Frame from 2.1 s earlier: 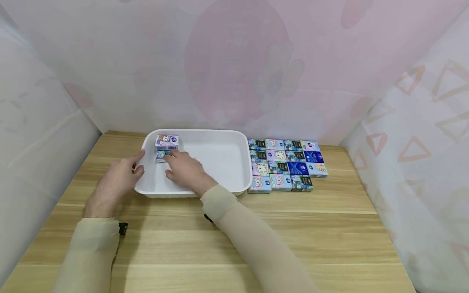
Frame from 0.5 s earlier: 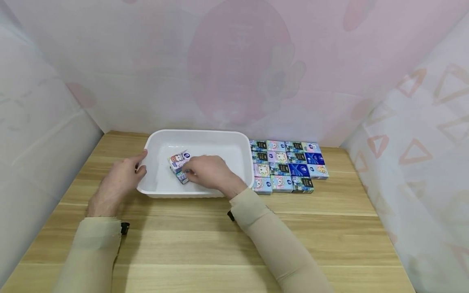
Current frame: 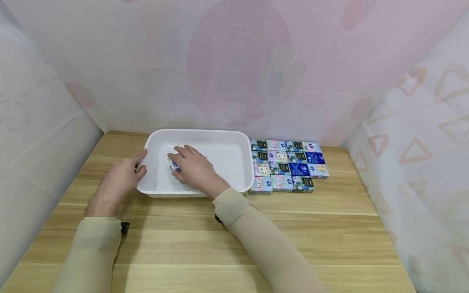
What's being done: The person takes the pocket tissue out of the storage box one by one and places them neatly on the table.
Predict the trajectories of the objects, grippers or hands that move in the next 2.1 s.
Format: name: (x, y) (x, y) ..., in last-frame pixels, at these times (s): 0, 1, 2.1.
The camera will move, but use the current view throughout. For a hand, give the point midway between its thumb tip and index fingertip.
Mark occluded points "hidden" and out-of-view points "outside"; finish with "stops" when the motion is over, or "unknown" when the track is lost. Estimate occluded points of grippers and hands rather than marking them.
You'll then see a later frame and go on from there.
purple cartoon pocket tissue pack: (180, 163) (200, 161) (254, 154)
right hand: (166, 164) (186, 161) (236, 153)

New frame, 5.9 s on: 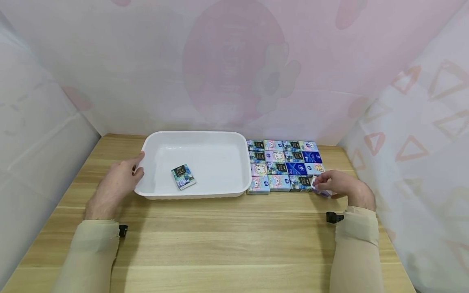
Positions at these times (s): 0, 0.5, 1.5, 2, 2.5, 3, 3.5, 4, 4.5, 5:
dark green and blue pocket tissue pack: (183, 177) (183, 177) (183, 177) (183, 177) (183, 177) (181, 175) (182, 176) (195, 176) (210, 173) (230, 177)
right hand: (310, 187) (309, 184) (254, 161) (215, 164) (187, 168) (171, 178) (173, 177) (189, 175) (203, 175) (223, 181)

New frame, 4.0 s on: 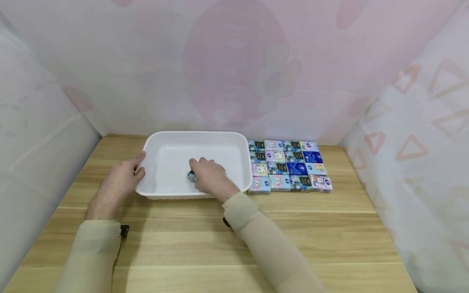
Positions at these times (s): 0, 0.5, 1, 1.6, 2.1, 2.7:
dark green and blue pocket tissue pack: (196, 176) (211, 173) (231, 177) (250, 197) (260, 204) (257, 200)
right hand: (190, 175) (204, 175) (224, 181) (244, 201) (252, 208) (252, 197)

